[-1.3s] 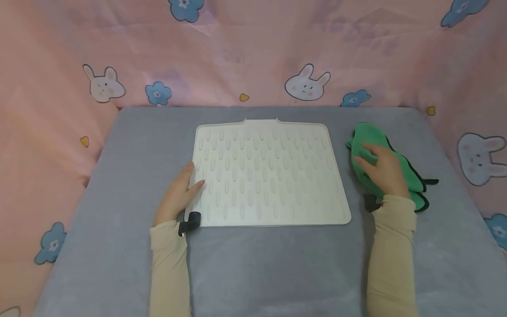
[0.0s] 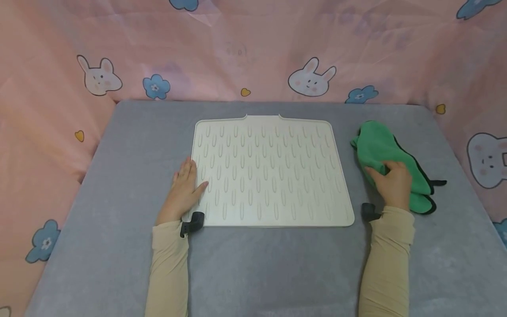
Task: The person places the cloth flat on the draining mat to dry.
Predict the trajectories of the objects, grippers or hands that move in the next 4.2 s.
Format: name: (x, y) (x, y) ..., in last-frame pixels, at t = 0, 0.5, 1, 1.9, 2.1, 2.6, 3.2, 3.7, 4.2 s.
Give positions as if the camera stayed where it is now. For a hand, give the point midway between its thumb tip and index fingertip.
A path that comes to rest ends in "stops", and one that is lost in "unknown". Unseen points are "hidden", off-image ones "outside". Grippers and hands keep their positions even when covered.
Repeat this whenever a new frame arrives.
green cloth with black trim: (391, 164) (390, 164) (388, 163) (364, 158) (360, 158) (353, 158) (342, 157) (336, 158) (331, 157)
right hand: (380, 166) (380, 166) (382, 162) (366, 155) (362, 154) (355, 154) (346, 153) (342, 153) (339, 153)

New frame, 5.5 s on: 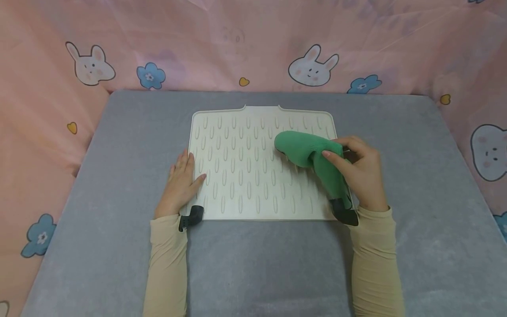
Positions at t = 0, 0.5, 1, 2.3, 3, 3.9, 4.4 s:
green cloth with black trim: (318, 158) (312, 161) (310, 162) (278, 168) (254, 181) (260, 181) (262, 179)
right hand: (333, 149) (327, 150) (324, 151) (275, 163) (272, 178) (298, 185) (297, 171)

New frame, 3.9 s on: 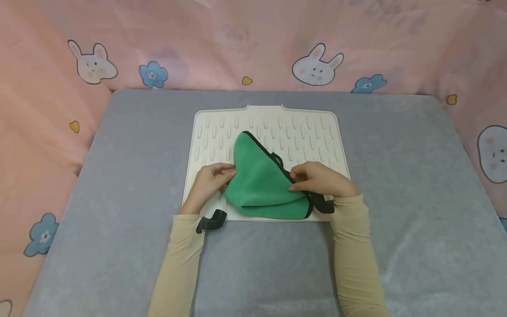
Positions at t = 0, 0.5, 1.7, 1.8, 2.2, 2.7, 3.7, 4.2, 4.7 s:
green cloth with black trim: (263, 181) (266, 180) (263, 180) (262, 180) (262, 183) (260, 185) (254, 184) (251, 183) (260, 181)
left hand: (243, 169) (247, 172) (239, 166) (239, 164) (236, 160) (239, 167) (222, 160) (218, 155) (224, 163)
right hand: (302, 186) (300, 172) (297, 168) (297, 168) (297, 168) (296, 166) (298, 175) (302, 170) (318, 153)

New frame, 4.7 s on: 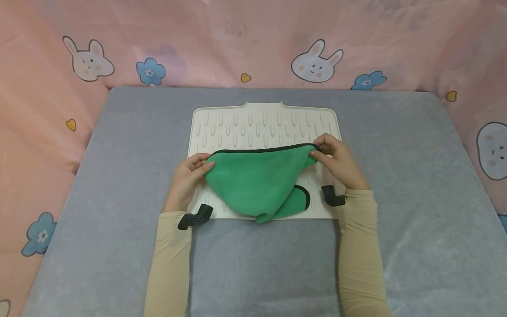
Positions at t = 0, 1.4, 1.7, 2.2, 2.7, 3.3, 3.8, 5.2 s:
green cloth with black trim: (259, 180) (262, 179) (262, 177) (261, 176) (261, 169) (263, 170) (261, 151) (266, 150)
right hand: (317, 151) (317, 157) (318, 150) (322, 149) (325, 143) (321, 155) (321, 133) (307, 160)

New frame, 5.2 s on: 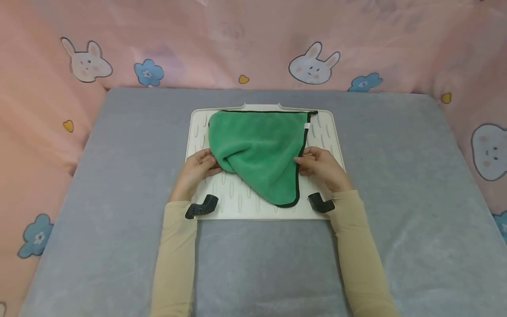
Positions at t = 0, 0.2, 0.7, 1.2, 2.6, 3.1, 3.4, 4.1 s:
left hand: (224, 154) (228, 158) (225, 154) (216, 156) (215, 165) (217, 171) (218, 177) (215, 182)
right hand: (304, 161) (305, 172) (312, 169) (321, 165) (326, 162) (324, 167) (324, 181) (331, 182)

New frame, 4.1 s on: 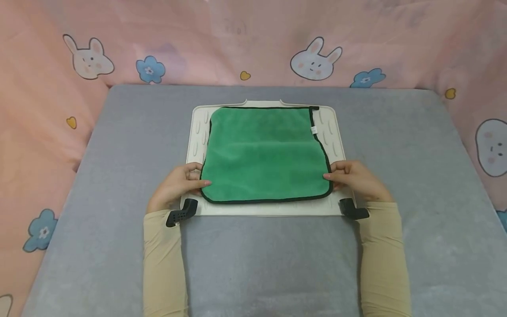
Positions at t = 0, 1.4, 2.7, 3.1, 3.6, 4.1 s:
left hand: (216, 178) (215, 179) (217, 128) (217, 148) (215, 168) (216, 172)
right hand: (332, 178) (336, 188) (329, 182) stops

